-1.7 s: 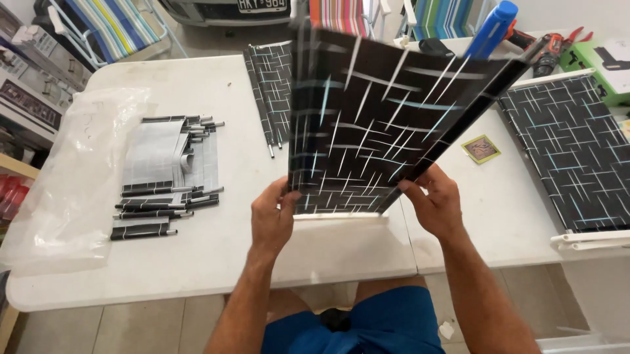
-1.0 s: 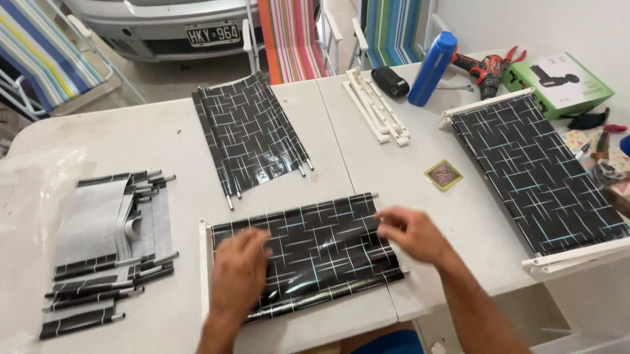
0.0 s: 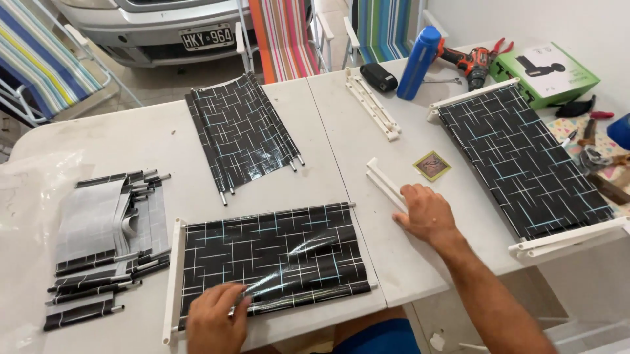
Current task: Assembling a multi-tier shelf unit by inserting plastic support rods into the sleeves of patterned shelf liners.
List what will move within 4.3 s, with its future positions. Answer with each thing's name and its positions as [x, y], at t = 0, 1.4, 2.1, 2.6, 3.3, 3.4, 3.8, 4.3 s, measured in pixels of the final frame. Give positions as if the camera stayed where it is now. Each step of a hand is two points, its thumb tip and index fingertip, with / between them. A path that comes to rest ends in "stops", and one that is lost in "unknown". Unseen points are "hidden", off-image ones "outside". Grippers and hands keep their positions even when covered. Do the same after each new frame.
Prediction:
black patterned shelf liner with rods and white end bracket: [271, 263] [265, 262] [266, 265] [263, 276] [278, 244] [277, 248] [271, 248] [266, 251]
white plastic end bracket: [388, 191] [381, 240] [378, 251] [376, 255] [375, 228] [375, 230] [370, 233] [365, 233]
white plastic end bracket: [392, 184] [413, 199] stops
left hand: [248, 297]/[246, 286] [339, 195]/[337, 200] [340, 196]/[342, 202] [331, 201]/[341, 205] [375, 275]/[371, 271] [373, 269]/[373, 268] [374, 274]/[374, 266] [375, 269]/[369, 264]
right hand: [394, 218]/[405, 197] [376, 217]/[358, 209] [370, 221]/[363, 195] [364, 224]/[360, 191] [374, 254]/[381, 226] [380, 253]/[385, 225] [376, 248]/[376, 224] [375, 243]/[372, 223]

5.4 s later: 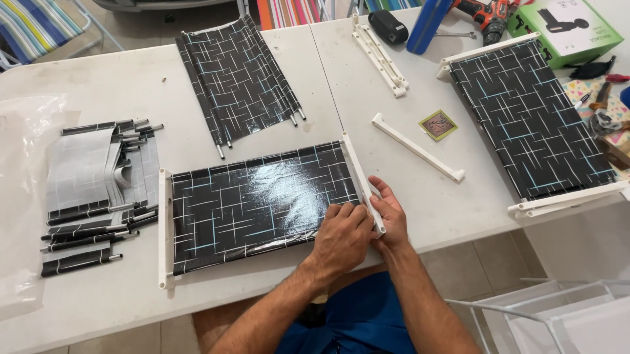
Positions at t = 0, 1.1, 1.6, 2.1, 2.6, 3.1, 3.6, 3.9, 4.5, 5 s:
black patterned shelf liner with rods and white end bracket: [261, 206] [284, 202] [284, 201] [282, 200] [279, 197] [269, 258] [257, 282] [264, 244] [286, 184] [440, 123]
white plastic end bracket: [363, 184] [385, 189] [399, 172] [404, 173] [415, 157] [430, 204] [425, 211] [407, 196] [410, 155] [556, 168]
left hand: [380, 230]/[367, 222] [193, 240]/[170, 235] [182, 246]/[172, 239] [182, 248]/[187, 232] [166, 244]/[179, 231] [74, 216]/[106, 207] [65, 238]/[100, 245] [93, 239]/[106, 201] [174, 229]/[189, 247] [189, 229]/[166, 207]
right hand: [370, 198]/[371, 178] [384, 203]/[380, 193] [407, 190]/[392, 187] [408, 187]/[413, 184] [405, 186]/[402, 184] [438, 128]/[428, 134] [453, 130]/[452, 156] [423, 134]/[424, 136] [409, 181]/[392, 190] [505, 205]/[513, 201]

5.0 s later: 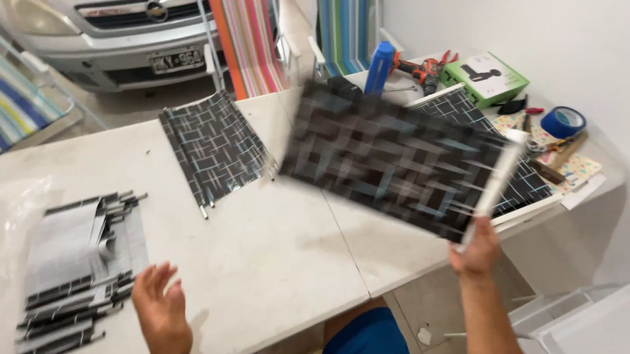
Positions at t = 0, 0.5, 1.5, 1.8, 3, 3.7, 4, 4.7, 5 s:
black patterned shelf liner with rods and white end bracket: [394, 162] [469, 139] [441, 145] stops
black patterned shelf liner with rods: [217, 148] [217, 148] [215, 142] [240, 138] [286, 239] [287, 241] [281, 240] [260, 260] [261, 265]
white plastic end bracket: [494, 189] [526, 203] hidden hidden hidden hidden [521, 203] stops
white plastic end bracket: [369, 198] [369, 198] [380, 186] [381, 188] [382, 189] [382, 189] [382, 189] [382, 189] [374, 186]
left hand: [174, 289]/[150, 270] [237, 288]/[237, 277] [195, 174]/[188, 176] [196, 209]/[186, 210] [216, 259]/[172, 242] [214, 341]/[181, 325] [235, 337]/[199, 321] [195, 339]/[192, 330] [284, 248]/[282, 237]
right hand: [466, 226]/[472, 221] [505, 210]/[545, 207] [385, 206]/[387, 190] [385, 206]/[387, 189] [313, 192]/[307, 172] [368, 224]/[368, 208] [356, 251]/[358, 227] [384, 237]/[380, 222] [369, 194]/[370, 177]

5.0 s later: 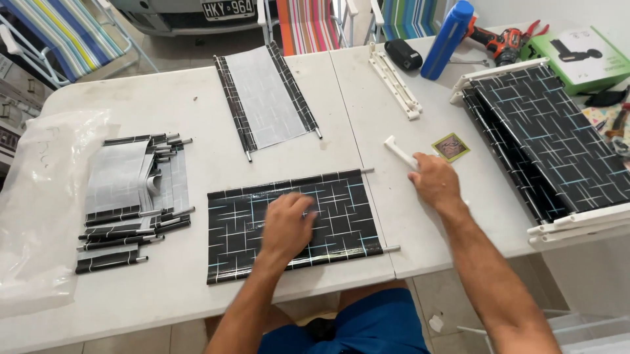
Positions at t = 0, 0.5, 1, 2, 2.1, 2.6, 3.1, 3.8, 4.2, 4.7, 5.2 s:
black patterned shelf liner with rods: [290, 226] [290, 226] [290, 226] [288, 229] [288, 230] [294, 235] [288, 216] [283, 216] [279, 217] [290, 219] [273, 142]
white plastic end bracket: [418, 167] [420, 173] [419, 195] [401, 212] [400, 213] [398, 214] [385, 199] [384, 205] [381, 203] [389, 201] [355, 223]
left hand: [314, 214]/[314, 204] [406, 224]/[401, 202] [382, 206]/[380, 200] [357, 171]/[357, 178] [358, 171]/[358, 178] [360, 174]/[361, 180] [384, 243]/[381, 237] [388, 245]/[381, 240] [389, 241]/[383, 239] [387, 276]/[385, 284] [284, 236]/[277, 235]
right hand: [410, 175]/[414, 156] [431, 162]/[447, 138] [413, 174]/[429, 145] [390, 179]/[382, 162] [388, 179]/[382, 162] [386, 179]/[383, 161] [386, 227]/[395, 213] [391, 223]/[388, 201] [391, 219]/[384, 198] [389, 226]/[384, 210] [380, 229]/[397, 237]

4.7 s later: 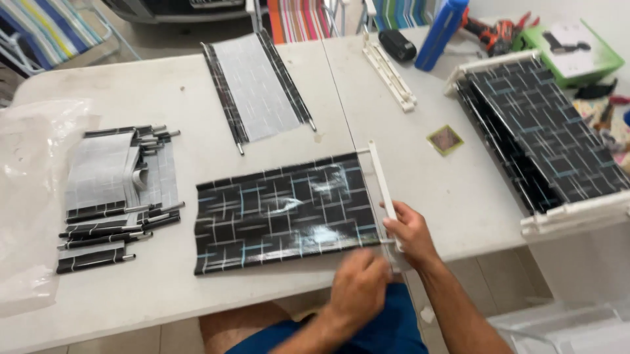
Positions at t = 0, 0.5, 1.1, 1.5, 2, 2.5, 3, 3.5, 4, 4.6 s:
black patterned shelf liner with rods: [283, 213] [266, 134] [336, 142] [358, 122] [299, 227] [299, 225] [293, 237] [287, 240] [283, 240] [285, 233]
white plastic end bracket: [385, 195] [355, 214] [320, 214] [287, 238] [195, 206] [196, 226] [191, 248] [187, 264] [181, 272] [182, 267]
white plastic end bracket: [389, 73] [389, 73] [389, 73] [389, 73] [389, 73] [389, 73] [390, 76] [400, 168] [422, 185] [393, 209]
left hand: [383, 271]/[381, 279] [278, 232]/[271, 230] [272, 210]/[270, 212] [244, 174]/[250, 165] [245, 189]/[252, 179] [281, 184]/[285, 169] [301, 189]/[311, 180] [330, 193]/[332, 185] [334, 187]/[329, 188] [338, 174]/[332, 175]
right hand: [385, 221]/[380, 204] [377, 224]/[393, 232] [365, 186]/[369, 182] [348, 210]/[355, 203] [399, 136]/[401, 124] [393, 126]/[403, 125] [396, 129]/[397, 119] [399, 170]/[390, 160] [427, 188]/[412, 166] [379, 172]/[371, 191]

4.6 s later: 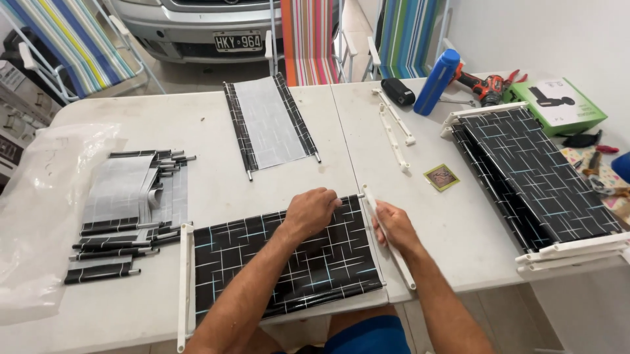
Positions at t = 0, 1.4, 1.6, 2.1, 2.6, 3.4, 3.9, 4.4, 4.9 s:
black patterned shelf liner with rods: [285, 258] [280, 245] [275, 244] [272, 245] [272, 238] [272, 237] [294, 231] [310, 234] [310, 235]
white plastic end bracket: [184, 285] [186, 252] [179, 254] [179, 254] [179, 244] [180, 241] [200, 237] [196, 248] [186, 258]
white plastic end bracket: [389, 237] [375, 238] [366, 235] [367, 235] [365, 231] [365, 229] [382, 231] [415, 216] [420, 213]
left hand: [338, 203]/[333, 204] [335, 195]/[337, 199] [354, 236]/[351, 238] [362, 272]/[362, 273] [365, 265]/[362, 265] [366, 265]/[364, 269] [281, 251]/[267, 234] [194, 271]/[211, 285] [195, 287]/[212, 297]
right hand: [377, 203]/[369, 221] [359, 222]/[366, 187] [367, 234]/[376, 212] [373, 254]/[375, 234] [373, 248]/[379, 236] [372, 246]/[383, 241] [378, 247]/[378, 234] [424, 233]/[407, 224] [419, 228]/[406, 224]

